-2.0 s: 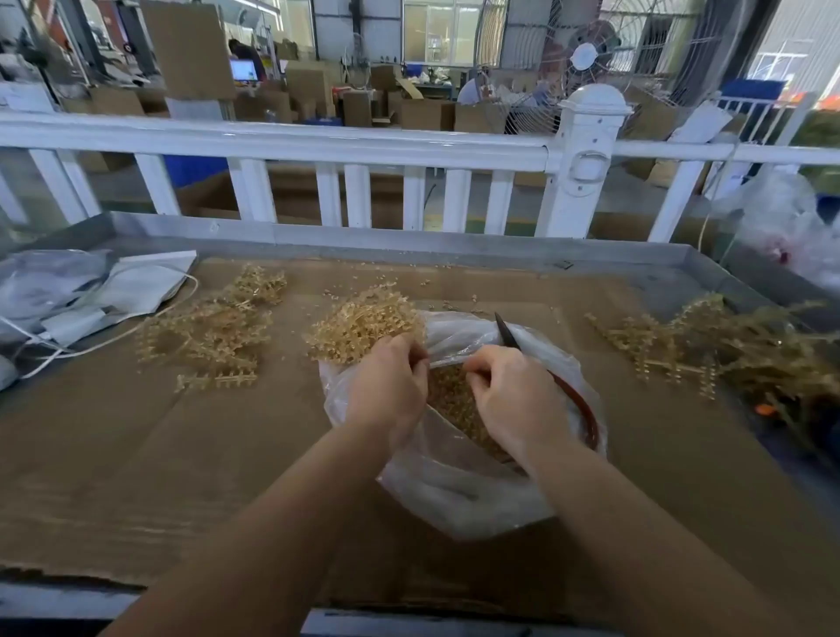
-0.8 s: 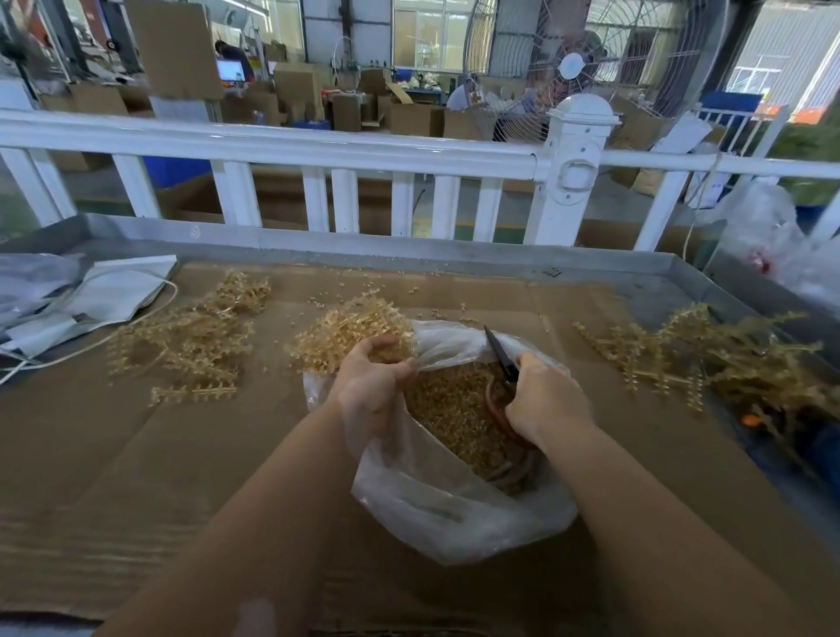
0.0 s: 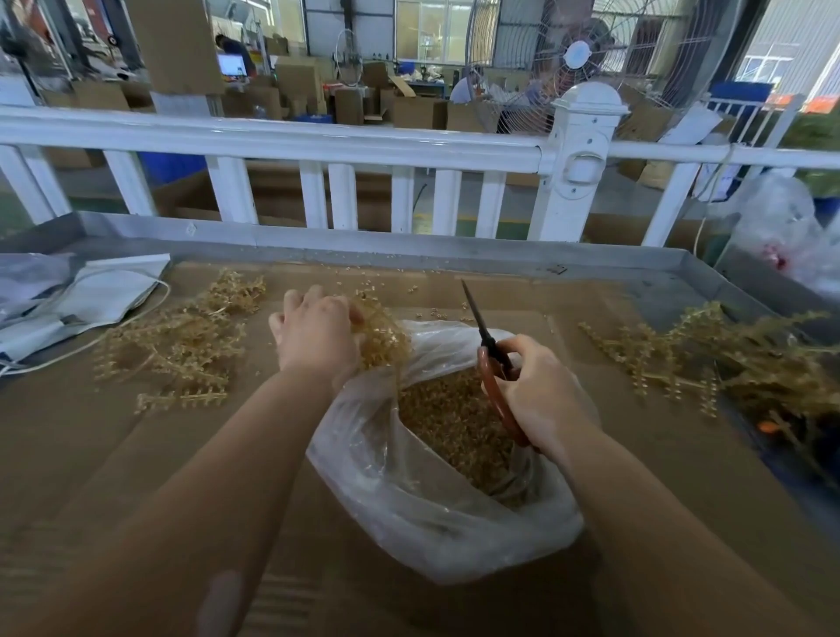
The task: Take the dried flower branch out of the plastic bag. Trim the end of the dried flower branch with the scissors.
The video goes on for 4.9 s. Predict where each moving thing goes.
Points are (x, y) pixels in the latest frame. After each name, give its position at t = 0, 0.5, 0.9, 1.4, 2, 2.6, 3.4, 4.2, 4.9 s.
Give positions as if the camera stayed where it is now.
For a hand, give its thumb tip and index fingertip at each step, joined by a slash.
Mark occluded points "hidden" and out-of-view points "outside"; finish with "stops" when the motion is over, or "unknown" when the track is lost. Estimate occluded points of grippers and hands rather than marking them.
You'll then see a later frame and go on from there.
red-handled scissors: (493, 357) (500, 358) (442, 368) (422, 366) (516, 353) (540, 317) (517, 339) (500, 398) (502, 404)
small dried flower branch: (357, 318) (335, 276) (343, 281) (352, 213) (469, 357) (483, 318) (448, 339) (404, 328) (402, 337)
left hand: (365, 327)/(359, 313) (335, 263)/(332, 268) (336, 281)/(334, 280) (349, 209)/(350, 217) (469, 373)/(464, 370) (459, 324)/(455, 349) (490, 379)/(464, 359) (442, 345)/(431, 342) (445, 364)/(427, 355)
right hand: (482, 356)/(484, 346) (484, 359)/(491, 350) (428, 380)/(424, 359) (420, 378)/(411, 375) (482, 365)/(499, 344) (498, 333)/(524, 304) (482, 360)/(504, 327) (458, 410)/(487, 391) (463, 413)/(495, 403)

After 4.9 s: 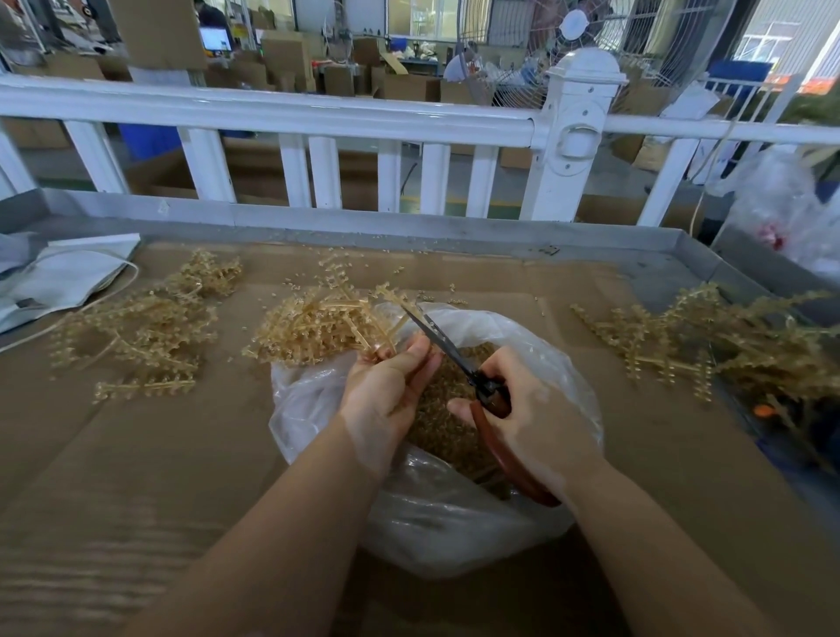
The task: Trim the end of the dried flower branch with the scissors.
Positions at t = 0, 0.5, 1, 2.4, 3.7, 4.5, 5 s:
small dried flower branch: (383, 319) (386, 320) (391, 321) (388, 324) (378, 336) (387, 338) (381, 335)
left hand: (429, 347)/(410, 339) (433, 349)/(421, 342) (427, 342)/(417, 333) (439, 354)/(432, 346) (431, 353)/(419, 349) (442, 362)/(413, 353) (425, 346)/(420, 341)

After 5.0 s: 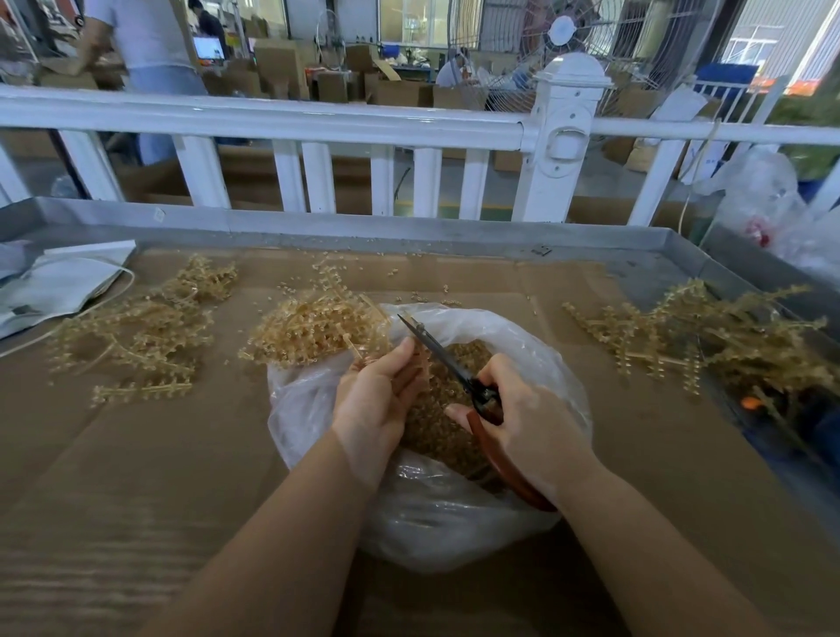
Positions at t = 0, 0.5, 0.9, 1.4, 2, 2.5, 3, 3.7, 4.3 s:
red-handled scissors: (482, 397) (480, 395) (480, 395) (478, 394) (479, 394) (489, 379) (491, 362) (493, 342) (493, 382)
small dried flower branch: (374, 335) (377, 334) (381, 335) (385, 337) (392, 338) (420, 347) (435, 342) (442, 347) (396, 289)
left hand: (418, 344)/(413, 341) (425, 349)/(409, 343) (427, 353)/(408, 347) (434, 359)/(409, 346) (435, 360)/(409, 347) (422, 354)/(423, 344) (421, 331)/(427, 332) (449, 383)/(445, 369) (407, 314)/(395, 306)
right hand: (445, 405)/(478, 392) (440, 403)/(474, 390) (443, 400)/(478, 390) (442, 398)/(475, 388) (448, 391)/(472, 384) (453, 378)/(483, 376) (462, 366)/(483, 351) (471, 351)/(488, 336) (456, 394)/(481, 379)

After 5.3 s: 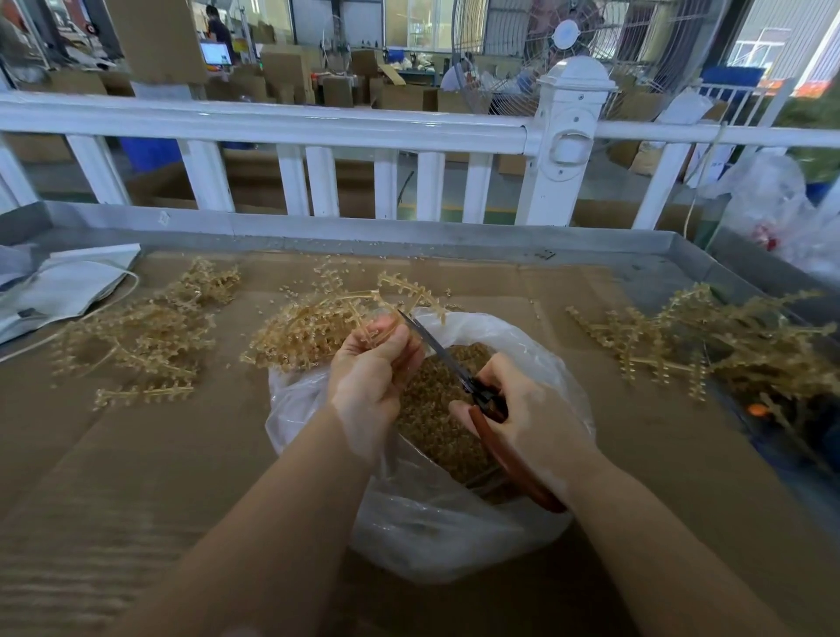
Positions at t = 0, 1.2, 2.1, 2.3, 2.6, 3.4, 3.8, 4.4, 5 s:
small dried flower branch: (396, 299) (408, 315) (402, 309) (396, 308) (397, 306) (416, 315) (425, 321) (427, 324) (431, 327)
left hand: (410, 332)/(396, 322) (418, 350)/(407, 340) (412, 344)/(398, 331) (408, 340)/(394, 332) (409, 341)/(395, 331) (422, 354)/(413, 341) (429, 363)/(420, 348) stops

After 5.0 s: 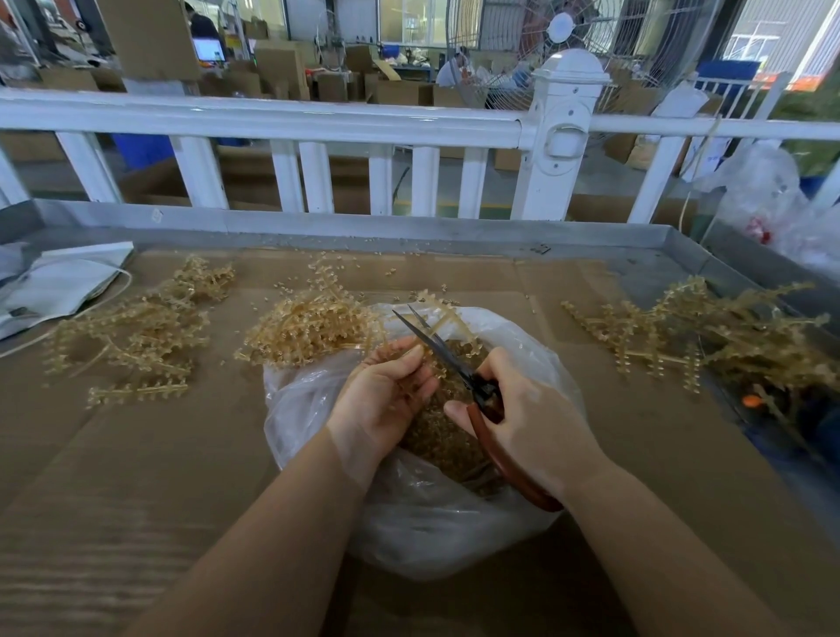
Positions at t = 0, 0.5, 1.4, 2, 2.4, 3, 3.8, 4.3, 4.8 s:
red-handled scissors: (482, 393) (478, 392) (492, 393) (507, 394) (501, 396) (517, 390) (485, 393) stops
small dried flower branch: (427, 322) (426, 317) (405, 308) (405, 310) (400, 313) (401, 323) (391, 327) stops
left hand: (425, 355)/(420, 342) (430, 358)/(425, 343) (412, 341)/(397, 335) (405, 337)/(394, 330) (404, 339)/(393, 330) (399, 345)/(389, 334) (413, 338)/(406, 337) (414, 347)/(408, 344) (418, 352)/(413, 347)
right hand: (444, 403)/(477, 389) (439, 400)/(474, 390) (453, 403)/(478, 387) (482, 397)/(487, 402) (480, 415)/(476, 411) (492, 387)/(495, 383) (445, 397)/(463, 399) (451, 401)/(477, 393) (446, 398)/(478, 395)

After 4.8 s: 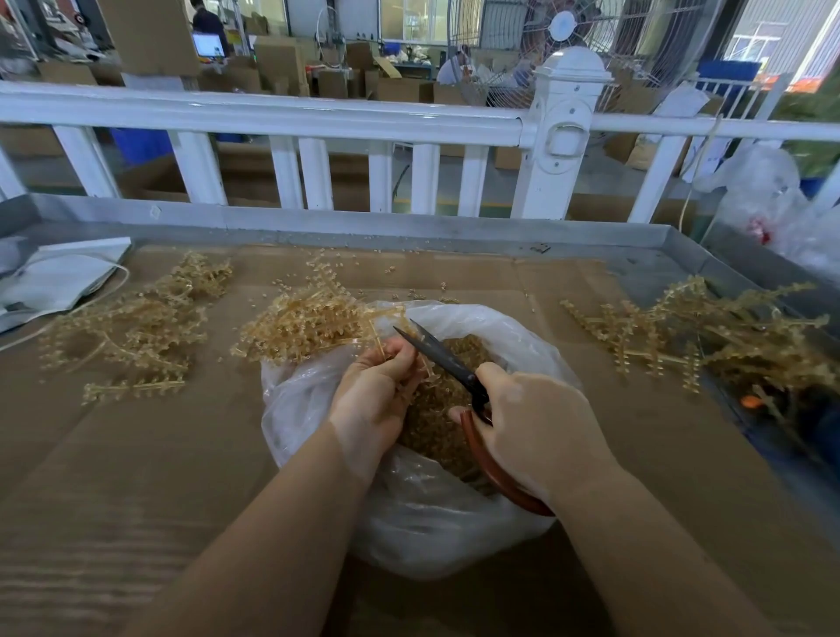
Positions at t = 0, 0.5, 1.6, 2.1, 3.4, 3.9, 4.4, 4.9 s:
small dried flower branch: (391, 327) (397, 329) (408, 354) stops
left hand: (417, 350)/(412, 345) (419, 348)/(420, 339) (424, 330)/(419, 343) (397, 331)/(416, 327) (403, 337)/(410, 335) (413, 339)/(417, 333) (417, 340)/(415, 340) (419, 341)/(416, 341)
right hand: (444, 397)/(477, 394) (427, 395)/(457, 401) (473, 420)/(490, 406) (457, 412)/(471, 392) (438, 411)/(473, 409) (427, 403)/(458, 403) stops

